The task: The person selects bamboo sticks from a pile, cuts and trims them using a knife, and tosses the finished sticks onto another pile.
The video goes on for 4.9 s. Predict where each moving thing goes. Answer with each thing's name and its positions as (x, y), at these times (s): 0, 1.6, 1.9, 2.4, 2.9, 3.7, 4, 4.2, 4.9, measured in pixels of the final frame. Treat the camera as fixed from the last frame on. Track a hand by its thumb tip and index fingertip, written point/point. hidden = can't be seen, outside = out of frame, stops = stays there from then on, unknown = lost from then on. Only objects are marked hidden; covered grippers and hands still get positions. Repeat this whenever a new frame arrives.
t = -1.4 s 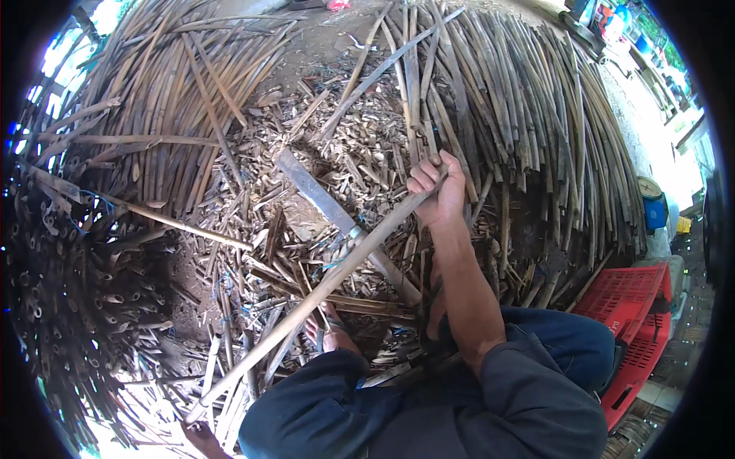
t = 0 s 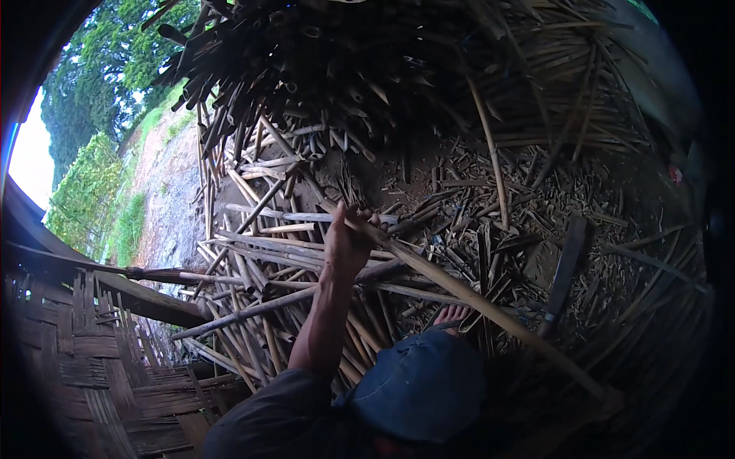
machete with wooden handle: (551, 316) (582, 320) (624, 296) (548, 307) (539, 302) (574, 270) (541, 298) (560, 299) (563, 265)
tan bamboo stick: (431, 271) (520, 152) (531, 179) (544, 222) (524, 221) (527, 243) (520, 237) (509, 235) (480, 221)
left hand: (338, 202)/(357, 205) (502, 107)/(491, 81) (503, 117)/(510, 133) (521, 161)/(520, 195) (494, 159)/(485, 201) (500, 197)/(490, 227) (494, 196)/(483, 225) (478, 193)/(464, 222) (429, 168)/(423, 201)
right hand: (617, 388)/(611, 389) (559, 345)/(574, 340) (596, 316)/(619, 316) (528, 324)/(545, 321) (522, 314)/(538, 314) (552, 298)/(569, 293) (527, 309)/(543, 311) (544, 314)/(558, 315) (546, 295)/(563, 293)

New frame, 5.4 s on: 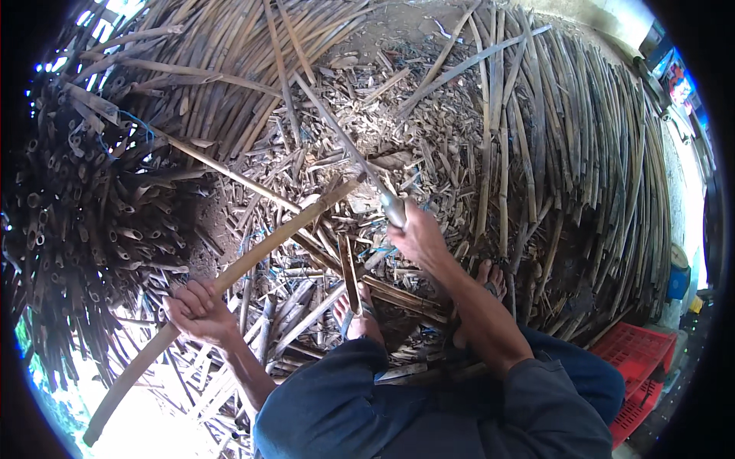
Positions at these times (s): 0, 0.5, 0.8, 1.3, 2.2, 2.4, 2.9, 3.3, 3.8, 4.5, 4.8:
machete with wooden handle: (387, 197) (397, 225) (399, 216) (399, 216) (399, 216) (399, 216) (399, 216) (399, 216) (399, 216) (403, 220) (413, 212)
tan bamboo stick: (230, 277) (231, 283) (251, 290) (236, 294) hidden hidden hidden hidden hidden hidden hidden
gray-brown bamboo stick: (496, 69) (496, 69) (496, 69) (496, 69) (496, 69) (501, 65) (472, 114) (425, 190) (358, 261) (242, 305) (198, 300)
left hand: (167, 299)/(188, 316) (175, 309)/(193, 313) (177, 347)/(194, 333) (256, 291)/(260, 282) (201, 330)/(204, 320) (210, 338)/(211, 329) (304, 299)/(283, 274) (308, 331)/(293, 323) (243, 358)/(243, 355) (182, 350)/(182, 339) (150, 336)/(145, 324)
right hand: (389, 227)/(400, 210) (399, 252)/(408, 239) (407, 211)/(417, 195) (393, 219)/(388, 202) (501, 165)/(503, 171) (488, 131)/(491, 138) (365, 230)/(360, 226) (367, 230)/(358, 232) (447, 153)/(447, 144) (402, 240)/(421, 215) (420, 239)/(429, 229)

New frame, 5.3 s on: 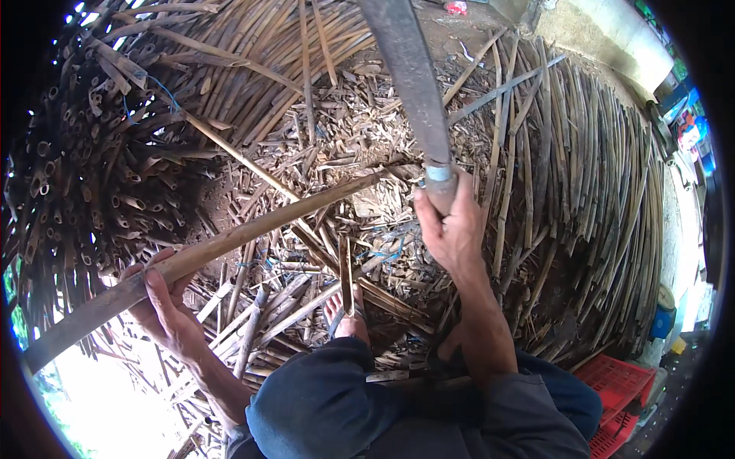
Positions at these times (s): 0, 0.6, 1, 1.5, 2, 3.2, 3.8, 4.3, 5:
machete with wooden handle: (436, 161) (415, 175) (397, 227) (395, 198) (413, 149) (402, 151) (402, 150) (402, 143) (406, 224)
gray-brown bamboo stick: (207, 251) (207, 253) (198, 258) (210, 258) (220, 252) (220, 256) (219, 259) (224, 253) (254, 264)
left hand: (146, 277)/(138, 262) (164, 266)/(153, 253) (170, 263)/(155, 249) (173, 271)/(157, 257) (166, 272)/(154, 259) (169, 277)/(157, 263) (169, 282)/(159, 270) (165, 278)/(158, 266) (189, 300)/(194, 294)
right hand: (424, 201)/(445, 177) (408, 214)/(435, 190) (397, 253)/(409, 234) (392, 233)/(412, 213) (392, 197)/(417, 176) (387, 200)/(408, 183) (388, 203)/(408, 176) (399, 196)/(411, 178) (398, 255)/(400, 257)

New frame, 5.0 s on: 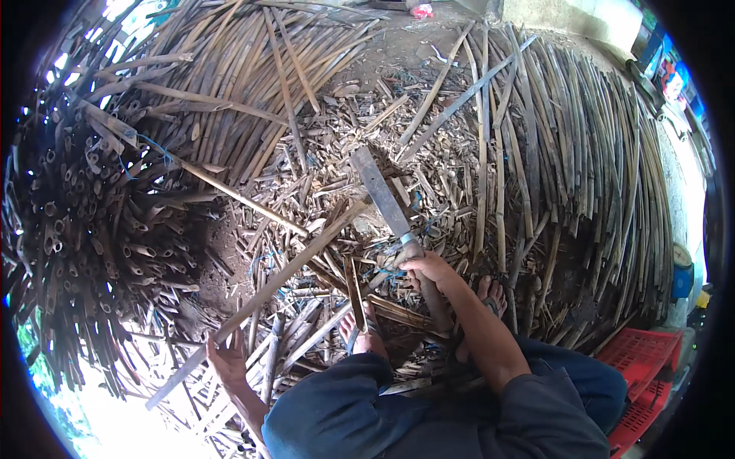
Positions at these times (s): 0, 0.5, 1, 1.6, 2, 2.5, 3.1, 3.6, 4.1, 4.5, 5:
machete with wooden handle: (405, 236) (400, 239) (387, 204) (389, 216) (380, 189) (390, 202) (391, 186) (398, 223) (399, 234) (398, 173) (391, 172)
gray-brown bamboo stick: (264, 295) (264, 297) (231, 282) (230, 280) (236, 282) (232, 287) (238, 285) (232, 290) stops
left hand: (209, 336)/(212, 330) (205, 338)/(210, 333) (166, 309)/(172, 304) (173, 301)/(169, 298) (178, 305)/(174, 299) (180, 306)/(177, 302) (181, 307)/(178, 304) (180, 308)/(177, 304) (182, 311)/(179, 305) stops
right hand: (402, 267)/(404, 268) (404, 266)/(412, 257) (379, 240)/(391, 217) (389, 252)/(401, 233) (387, 235)/(401, 214) (397, 241)/(410, 222) (398, 230)/(412, 213) (400, 254)/(412, 239) (399, 261)/(411, 239) (391, 218)/(404, 195) (393, 217)/(409, 194)

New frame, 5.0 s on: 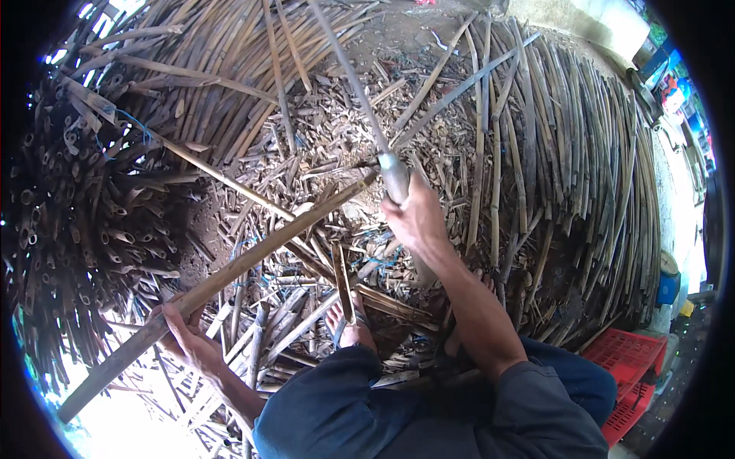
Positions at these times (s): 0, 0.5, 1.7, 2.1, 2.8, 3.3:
machete with wooden handle: (387, 157) (397, 221) stops
gray-brown bamboo stick: (216, 282) (228, 298) hidden hidden hidden hidden
pale yellow bamboo stick: (496, 176) hidden hidden (490, 191) (403, 223) (368, 256)
left hand: (165, 309)/(164, 301) (176, 338)/(180, 331) (195, 316)/(202, 311) (212, 343)/(213, 334) (293, 327)/(291, 331) (270, 364)/(259, 358)
right hand: (387, 205)/(405, 181) (393, 249)/(405, 241) (369, 245)/(370, 241) (491, 208)/(505, 203) (363, 246)/(351, 246) (427, 186)/(432, 166)

